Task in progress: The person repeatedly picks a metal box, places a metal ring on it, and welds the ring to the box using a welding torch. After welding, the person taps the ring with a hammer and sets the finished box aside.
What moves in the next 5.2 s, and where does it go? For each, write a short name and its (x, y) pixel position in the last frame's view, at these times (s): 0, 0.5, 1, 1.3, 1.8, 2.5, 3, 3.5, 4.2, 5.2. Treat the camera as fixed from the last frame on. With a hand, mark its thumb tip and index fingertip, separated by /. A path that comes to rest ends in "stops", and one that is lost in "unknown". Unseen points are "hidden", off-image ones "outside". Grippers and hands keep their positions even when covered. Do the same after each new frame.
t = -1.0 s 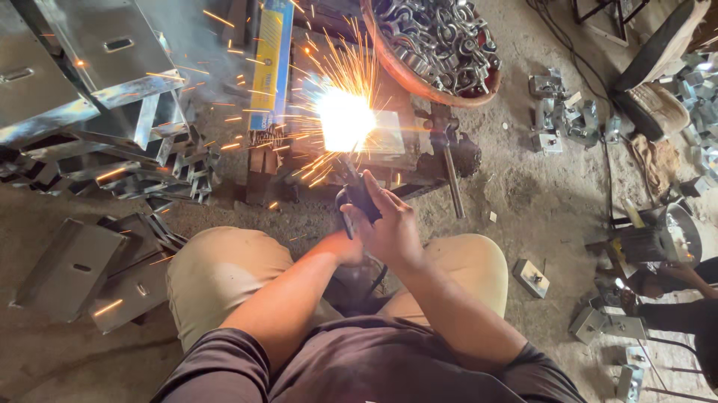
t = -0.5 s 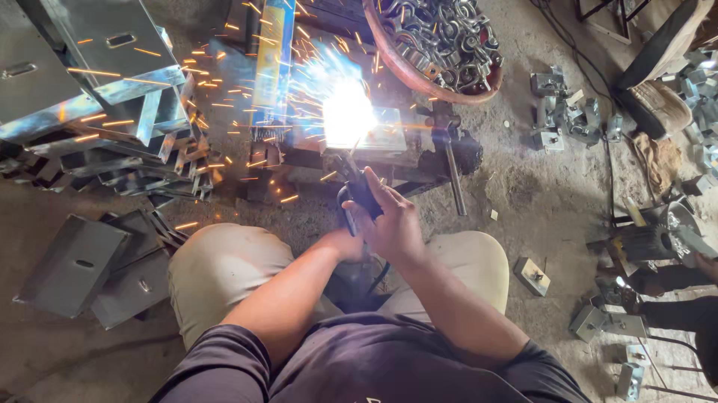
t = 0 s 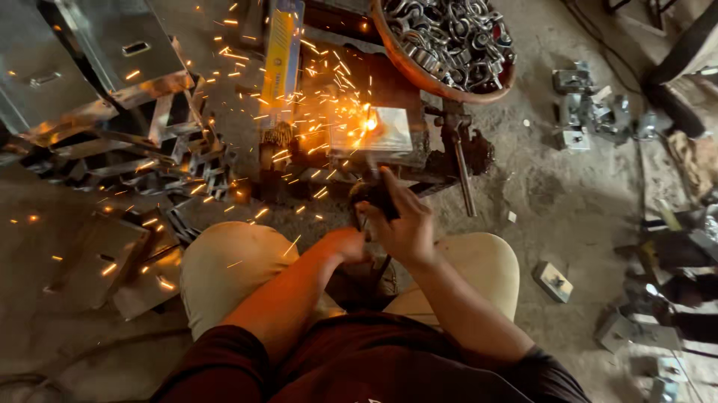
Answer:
black welding torch with cable: (377, 196) (532, 255) (509, 307) (517, 300) stops
metal box with welded ring: (371, 130) (363, 130) (387, 148) (488, 232) (679, 393) hidden hidden hidden hidden hidden
slotted metal box: (96, 260) (96, 260) (96, 260) (96, 260) (96, 260) (96, 260) (101, 255) (140, 205) (358, 159) hidden
left hand: (374, 259)/(373, 239) (334, 163)/(326, 99) (417, 194)/(432, 141) (493, 251)/(538, 222) (475, 291)/(504, 267) (207, 262)/(182, 233) (151, 259)/(135, 262) (54, 202)/(82, 196) (387, 140)/(372, 141) (465, 42)/(483, 17)
right hand: (366, 203)/(385, 166) (562, 236)/(534, 234) (526, 308)/(507, 319) (529, 328)/(515, 336) (565, 351)/(551, 355) (516, 226)/(506, 235) (479, 203)/(475, 208) (460, 174)/(456, 178) (408, 171)/(409, 168) (403, 192)/(410, 156)

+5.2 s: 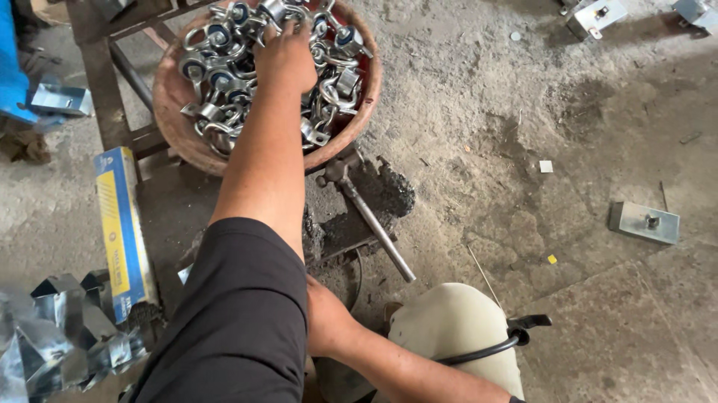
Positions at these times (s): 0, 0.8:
left hand: (307, 61)/(309, 18) (291, 79)/(276, 41)

